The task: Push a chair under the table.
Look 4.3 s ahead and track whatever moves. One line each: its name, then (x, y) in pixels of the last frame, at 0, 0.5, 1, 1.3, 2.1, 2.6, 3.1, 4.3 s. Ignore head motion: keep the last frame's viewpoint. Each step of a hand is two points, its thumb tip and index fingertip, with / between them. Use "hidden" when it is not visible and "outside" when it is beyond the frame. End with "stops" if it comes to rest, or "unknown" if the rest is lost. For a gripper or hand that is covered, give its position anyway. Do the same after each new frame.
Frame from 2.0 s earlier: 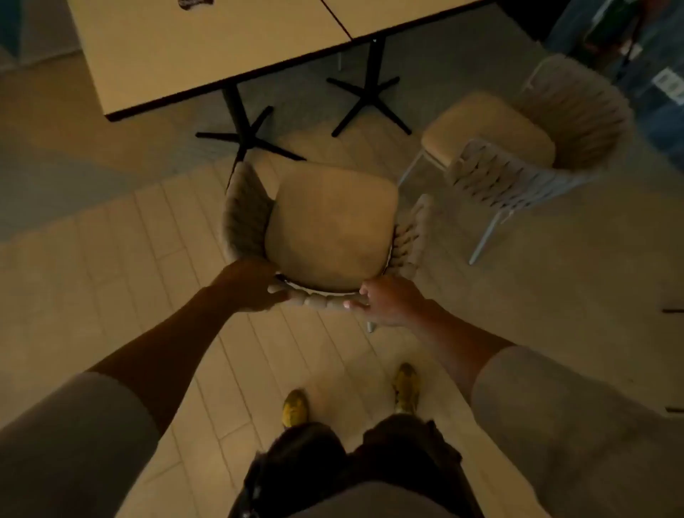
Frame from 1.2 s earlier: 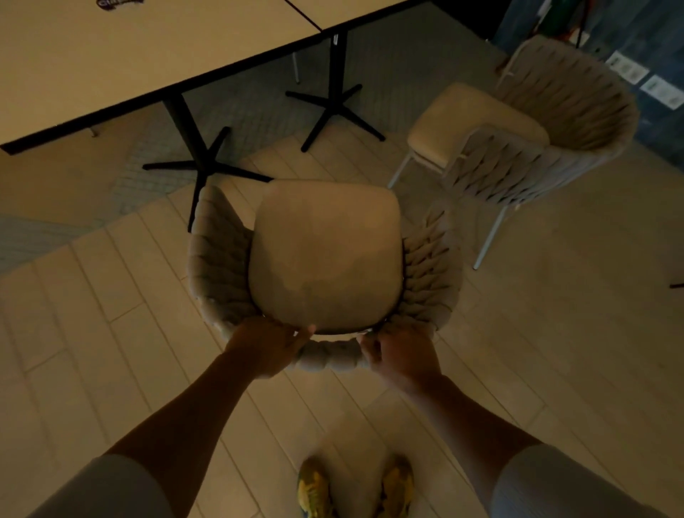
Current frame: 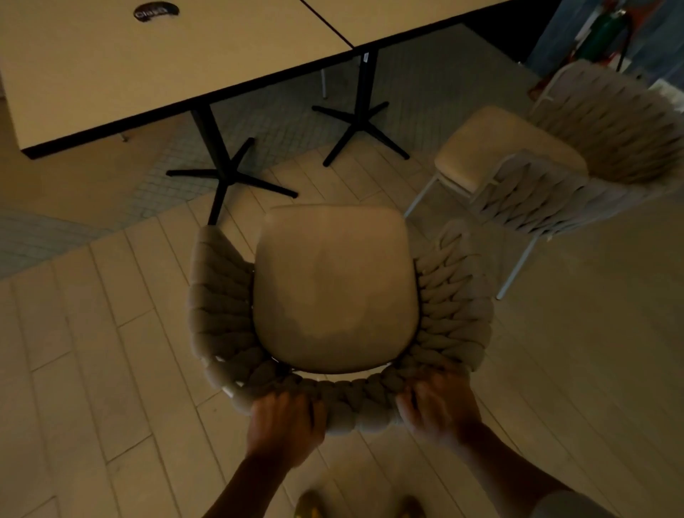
woven-back beige chair: (338, 302) (343, 295) (342, 316) (338, 317) (308, 262) (285, 233) (280, 212) (284, 193)
left hand: (324, 403)/(305, 409) (353, 401)/(337, 411) (404, 429)/(398, 437) (401, 423)/(400, 432) (342, 328)/(336, 335) (302, 272)/(297, 278) (291, 238)/(288, 244) (377, 154)/(357, 159)
right hand: (412, 397)/(413, 398) (431, 378)/(435, 381) (471, 364)/(487, 374) (467, 361)/(484, 368) (410, 277)/(420, 285) (367, 226)/(381, 236) (345, 193)/(363, 206) (441, 145)/(444, 148)

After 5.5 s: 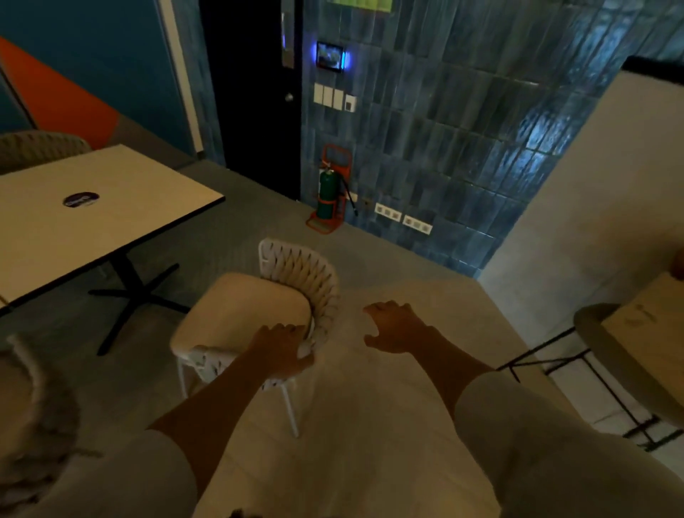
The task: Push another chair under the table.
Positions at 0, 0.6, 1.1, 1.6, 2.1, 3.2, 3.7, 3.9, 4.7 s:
woven-back beige chair: (260, 313) (260, 313) (260, 313) (263, 324) (259, 331) (221, 337) (202, 325) (194, 320) (173, 308)
left hand: (315, 354)/(302, 328) (346, 300)/(326, 292) (348, 285)/(324, 286) (344, 292)/(322, 309) (338, 301)/(322, 328) (281, 324)/(260, 344) (252, 311)/(233, 334) (238, 303)/(221, 327) (203, 287)/(188, 311)
right hand: (364, 336)/(367, 305) (368, 286)/(366, 266) (357, 273)/(348, 270) (344, 281)/(336, 277) (326, 292)/(334, 289) (280, 313)/(297, 307) (253, 300)/(271, 297) (242, 293)/(258, 291) (214, 280)/(227, 278)

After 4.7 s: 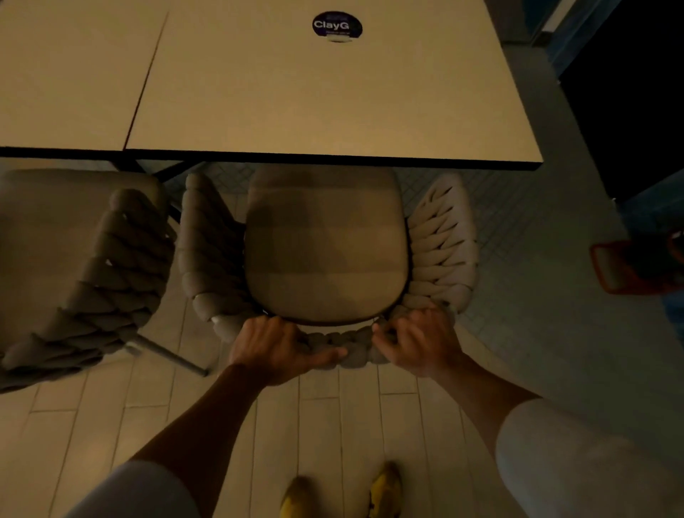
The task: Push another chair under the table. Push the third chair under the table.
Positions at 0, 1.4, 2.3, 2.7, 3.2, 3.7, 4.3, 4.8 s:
woven-back beige chair: (327, 256) (342, 263) (342, 263) hidden hidden hidden hidden hidden
left hand: (340, 351)/(298, 346) outside outside outside outside outside outside outside
right hand: (377, 327)/(400, 336) outside outside outside outside outside outside outside

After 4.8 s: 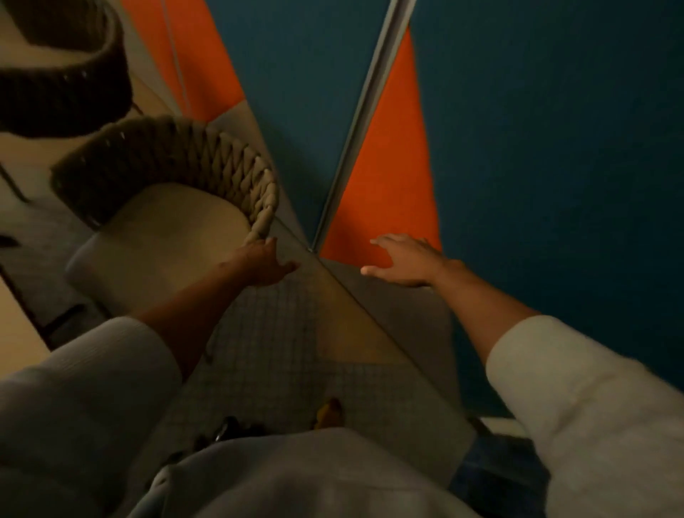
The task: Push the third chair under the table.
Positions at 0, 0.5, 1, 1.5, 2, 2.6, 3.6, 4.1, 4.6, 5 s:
woven-back beige chair: (166, 219) (166, 219) (166, 219) (166, 219) (188, 214) (184, 231) (160, 236) (129, 241) (103, 250) (88, 260)
left hand: (303, 259)/(273, 234) (287, 198)/(257, 195) (274, 162)/(247, 172) (276, 136)/(256, 159) (269, 147)/(257, 165) (286, 178)/(267, 186) (247, 179)/(232, 189) (218, 181)/(204, 189) (190, 178)/(181, 186) (173, 184)/(162, 192)
right hand: (364, 269)/(374, 237) (333, 180)/(325, 155) (286, 145)/(269, 132) (268, 128)/(244, 123) (231, 123)/(226, 126) (214, 141)/(207, 145) (207, 156)/(211, 154) (181, 160)/(188, 156) (152, 160)/(161, 156) (134, 166)/(145, 161)

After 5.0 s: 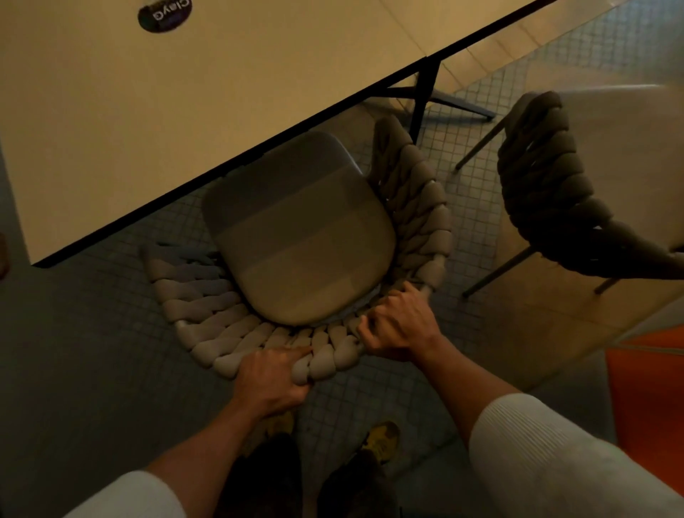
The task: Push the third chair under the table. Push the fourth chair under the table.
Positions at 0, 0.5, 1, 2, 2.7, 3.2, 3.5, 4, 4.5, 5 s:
woven-back beige chair: (302, 244) (294, 233) (294, 230) (360, 218) stops
left hand: (316, 376)/(316, 350) (303, 357)/(303, 335) (309, 366)/(287, 296) outside/(520, 365) outside outside outside outside outside outside/(677, 255)
right hand: (362, 315)/(388, 326) (352, 296)/(374, 307) (347, 313)/(372, 289) outside outside outside outside outside outside outside

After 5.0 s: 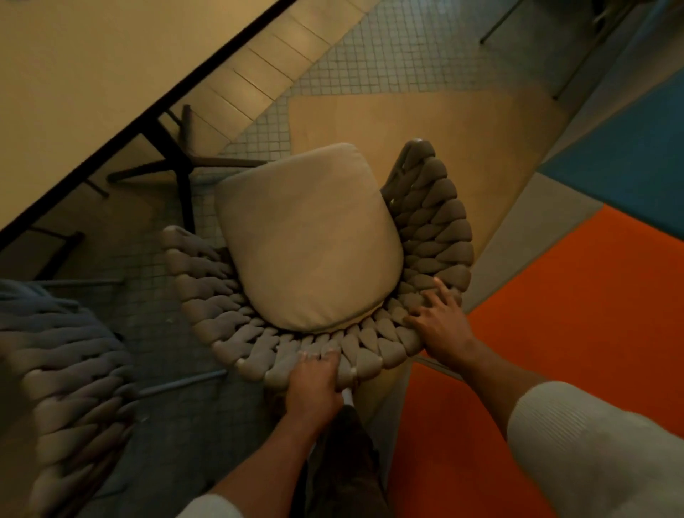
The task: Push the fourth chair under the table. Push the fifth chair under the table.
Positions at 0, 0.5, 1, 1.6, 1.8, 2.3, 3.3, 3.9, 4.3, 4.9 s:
woven-back beige chair: (316, 254) (282, 257) (287, 234) (277, 194) (278, 189) (275, 169) (281, 177) stops
left hand: (337, 388)/(335, 349) (325, 381)/(312, 347) (345, 338)/(329, 308) (347, 270)/(323, 249) (351, 260)/(328, 240) (353, 233)/(336, 219) (236, 266)/(159, 253) outside outside outside
right hand: (420, 335)/(404, 321) (388, 319)/(370, 308) (405, 280)/(375, 258) (391, 212)/(369, 208) (393, 202)/(371, 200) (392, 174)/(370, 175) (301, 187)/(261, 149) (67, 345)/(46, 290) outside outside

